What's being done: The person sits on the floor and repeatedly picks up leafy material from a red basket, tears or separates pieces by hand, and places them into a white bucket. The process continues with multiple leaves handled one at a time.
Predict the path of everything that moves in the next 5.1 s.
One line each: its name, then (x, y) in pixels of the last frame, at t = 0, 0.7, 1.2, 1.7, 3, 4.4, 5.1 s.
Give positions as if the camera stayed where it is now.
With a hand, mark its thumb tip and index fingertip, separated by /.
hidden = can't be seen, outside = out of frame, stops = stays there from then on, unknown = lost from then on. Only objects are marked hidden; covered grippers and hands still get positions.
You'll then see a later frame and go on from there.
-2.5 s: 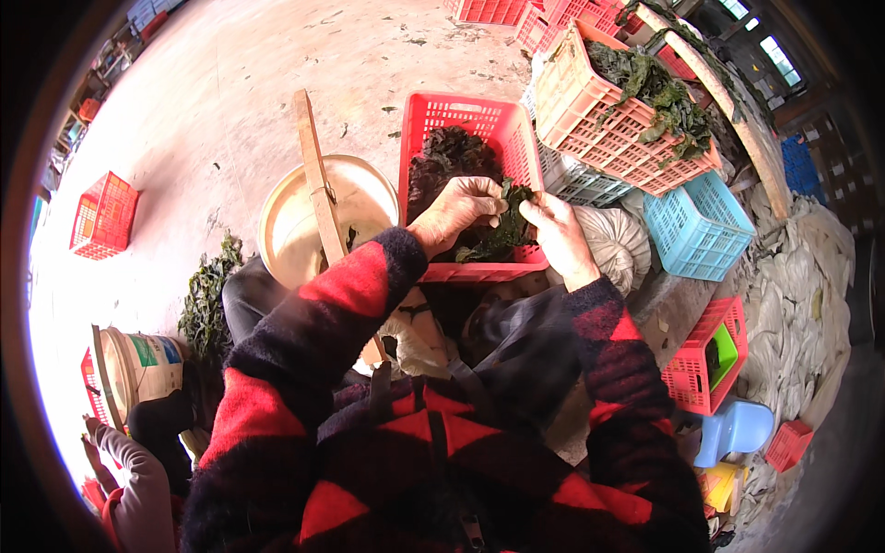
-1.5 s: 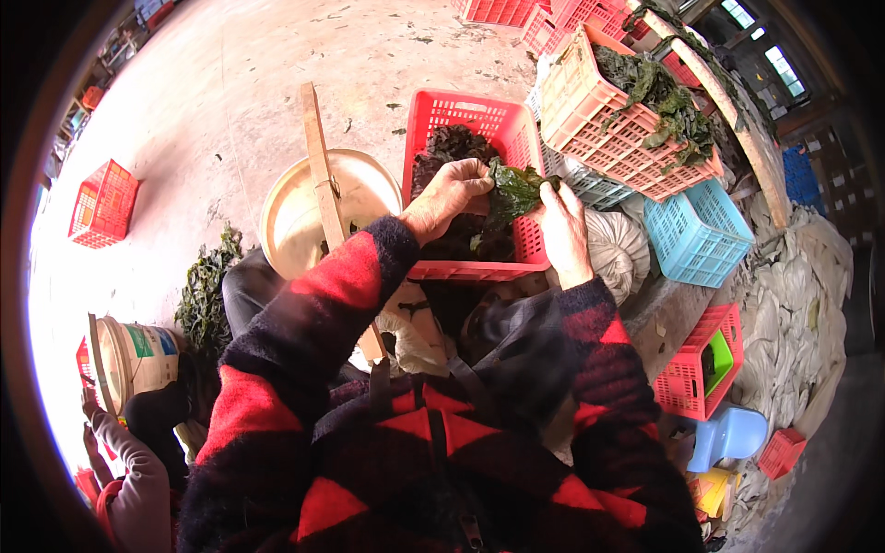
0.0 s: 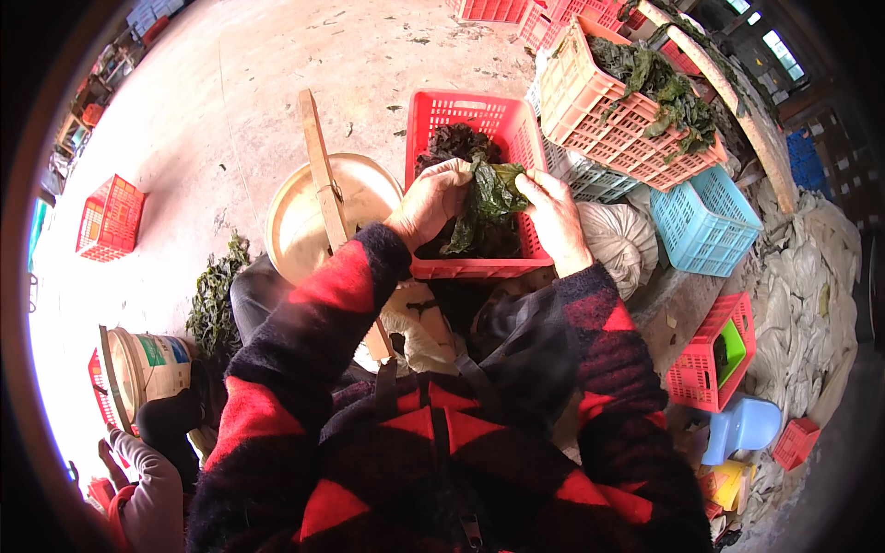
green seaweed strip: (491, 198) (477, 207) (484, 203) (489, 192) (472, 190) (353, 168) (427, 228)
left hand: (463, 171)/(473, 169) (480, 181)/(473, 174) (478, 178)/(472, 164) (496, 197)/(477, 197) (447, 164)/(459, 163) (330, 149)/(331, 147) (422, 232)/(427, 220)
right hand: (520, 179)/(512, 182) (485, 180)/(488, 181) (505, 191)/(502, 170) (500, 179)/(491, 180) (507, 181)/(500, 165) (360, 139)/(360, 138) (445, 229)/(429, 218)

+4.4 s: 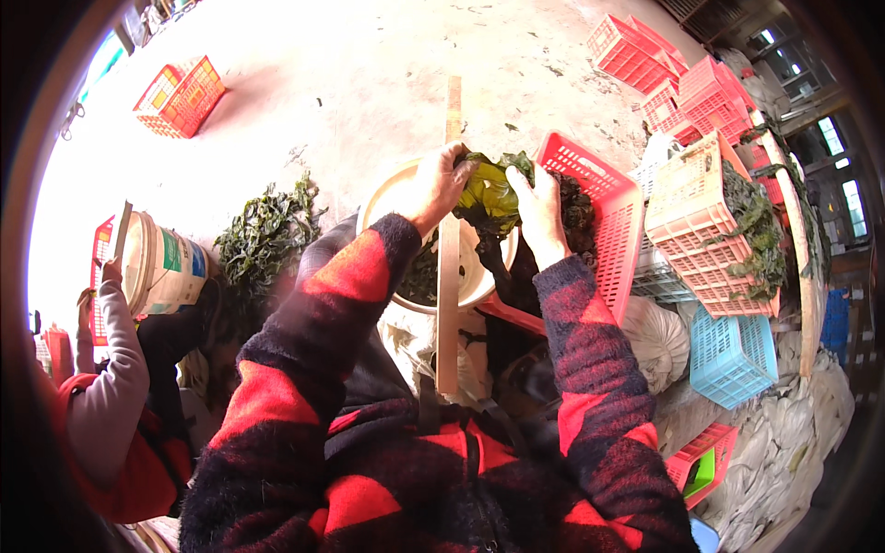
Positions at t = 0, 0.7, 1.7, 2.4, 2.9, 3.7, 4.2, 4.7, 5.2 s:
green seaweed strip: (488, 191) (578, 318) (600, 261) (555, 229) (544, 250) (663, 375) (645, 322) (613, 321) (646, 308)
left hand: (476, 160)/(474, 157) (581, 326)/(580, 309) (551, 181)/(560, 189) (407, 112)/(418, 117) (391, 77)/(399, 79) (575, 139)/(575, 146) (645, 314)/(648, 298) (640, 301)/(642, 292) (651, 296)/(661, 275)
right hand: (510, 167)/(507, 164) (593, 326)/(578, 305) (674, 269)/(671, 247) (676, 313)/(669, 307) (667, 373)/(661, 373) (694, 375)/(708, 363) (673, 306)/(669, 289) (666, 293)/(663, 288) (686, 296)/(685, 293)

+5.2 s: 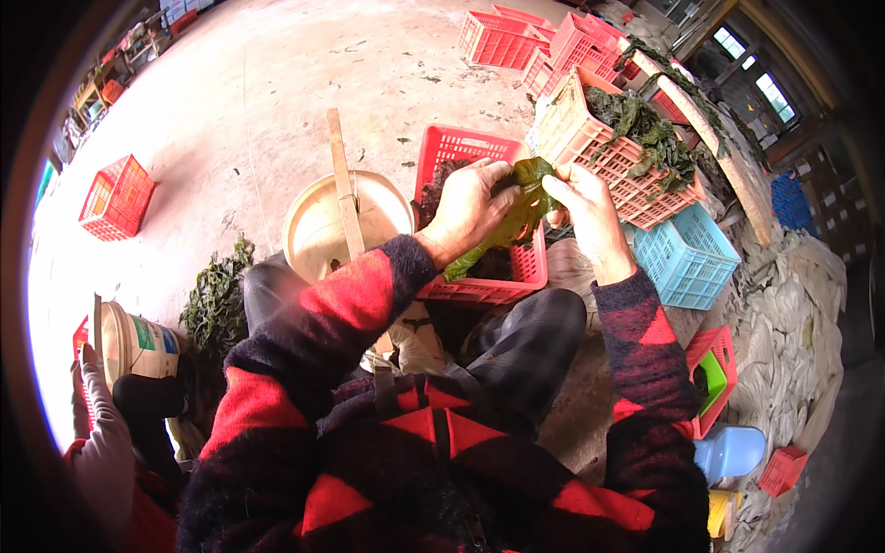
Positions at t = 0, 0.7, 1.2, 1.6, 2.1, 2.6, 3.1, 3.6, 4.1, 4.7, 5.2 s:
green seaweed strip: (517, 207) (474, 219) (466, 209) (462, 234) (445, 229) (449, 228) (482, 220) (479, 249) (471, 257) (436, 204) (450, 253)
left hand: (515, 194)/(517, 176) (492, 185)/(502, 165) (474, 179)/(486, 156) (472, 179)/(476, 175) (463, 191)/(479, 181) (472, 200)/(495, 184) (471, 244)/(463, 228) (473, 242)/(473, 243) (441, 247)/(436, 252) (482, 205)/(484, 218) (462, 274)/(461, 265)
right hand: (547, 181)/(547, 181) (504, 196)/(500, 194) (487, 199)/(490, 191) (479, 213)/(479, 202) (470, 209)/(472, 202) (470, 206)/(471, 202) (488, 197)/(485, 203) (509, 198)/(498, 197) (520, 195)/(510, 201) (524, 219)/(506, 219) (454, 251)/(448, 243)

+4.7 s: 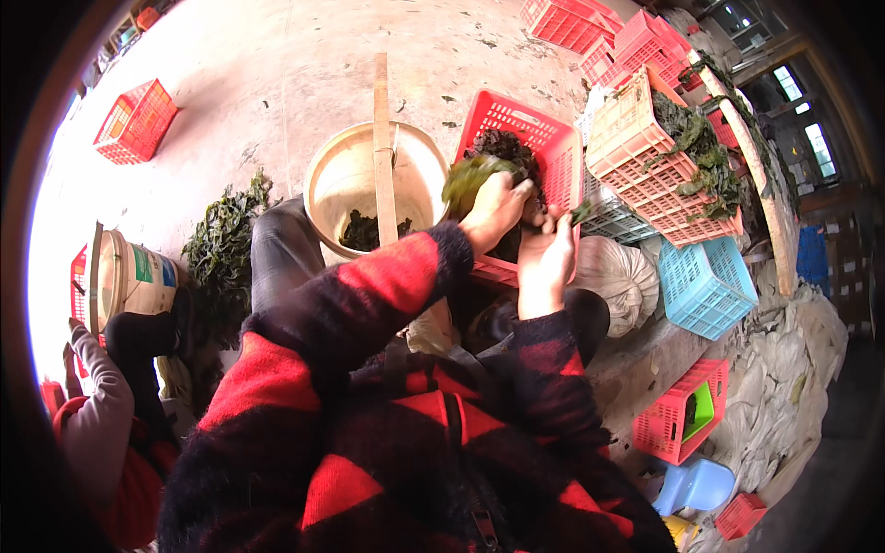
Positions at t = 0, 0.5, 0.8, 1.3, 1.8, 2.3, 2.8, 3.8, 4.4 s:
green seaweed strip: (481, 177) (485, 231) (461, 222) (480, 208) (467, 245) (462, 237) (462, 236) (476, 231) (467, 218)
left hand: (530, 188)/(529, 202) (491, 254)/(491, 243) (455, 238)/(454, 229) (463, 231)/(466, 210) (455, 241)/(472, 220) (456, 237)/(458, 227) (453, 242)/(467, 238) (435, 221)/(428, 219) (447, 225)/(447, 216)
right hand: (572, 215)/(554, 209) (492, 232)/(487, 222) (467, 223)/(465, 220) (484, 208)/(474, 203) (462, 234)/(454, 249) (465, 239)/(466, 227) (472, 236)/(468, 217) (502, 222)/(497, 224) (468, 218)/(464, 209)

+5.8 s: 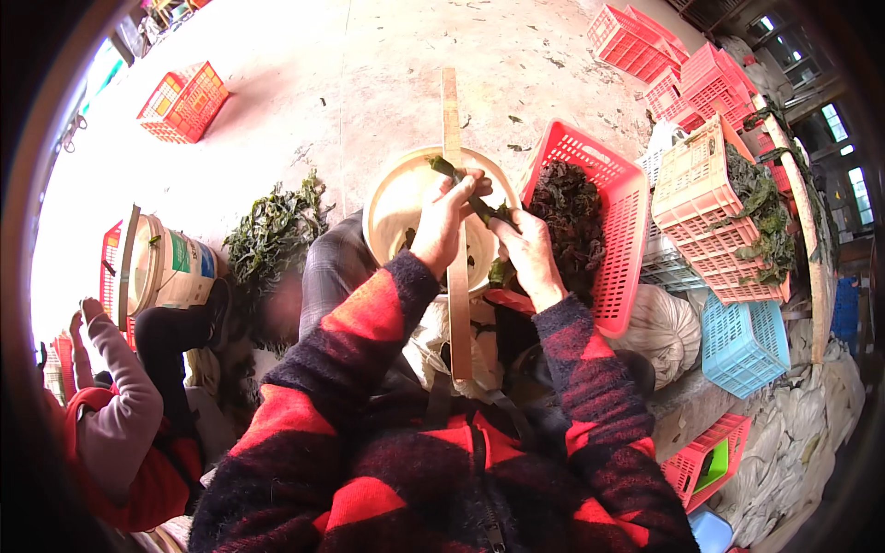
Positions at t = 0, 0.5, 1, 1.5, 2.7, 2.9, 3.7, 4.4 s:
green seaweed strip: (487, 212) (486, 181) (531, 229) (527, 316) (590, 306) (575, 317) (577, 303) (574, 307)
small seaweed knot: hidden hidden (402, 192) (413, 243) hidden hidden hidden hidden
left hand: (469, 180)/(478, 178) (458, 175)/(457, 176) (420, 203)/(409, 202) (438, 260)/(429, 254) (560, 342)/(559, 347) (560, 298)/(571, 307) (543, 249)/(550, 251) (568, 287)/(581, 308)
right hand: (491, 220)/(491, 224) (487, 181)/(482, 167) (530, 226)/(537, 229) (530, 320)/(539, 309) (643, 271)/(621, 269) (621, 284)/(597, 285) (657, 291)/(643, 295) (624, 276)/(602, 275)

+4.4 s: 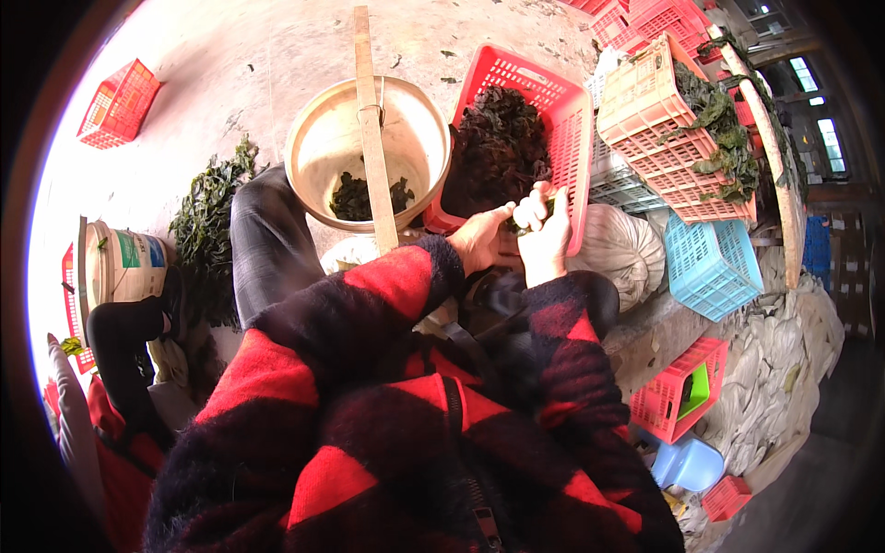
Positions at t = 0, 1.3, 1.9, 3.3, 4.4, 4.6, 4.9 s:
green seaweed strip: (517, 224) (480, 221) (471, 214) (467, 223) (439, 104) (484, 122) (501, 154)
left hand: (509, 204)/(526, 226) (467, 210)/(488, 200) (454, 201)/(457, 188) (457, 211)/(466, 184) (341, 123)/(336, 123) (359, 132)/(357, 126) (469, 171)/(489, 191)
right hand: (568, 187)/(542, 186) (485, 209)/(481, 232) (479, 192)/(470, 197) (467, 195)/(467, 203) (440, 105)/(437, 112) (496, 98)/(483, 98) (522, 134)/(509, 126)

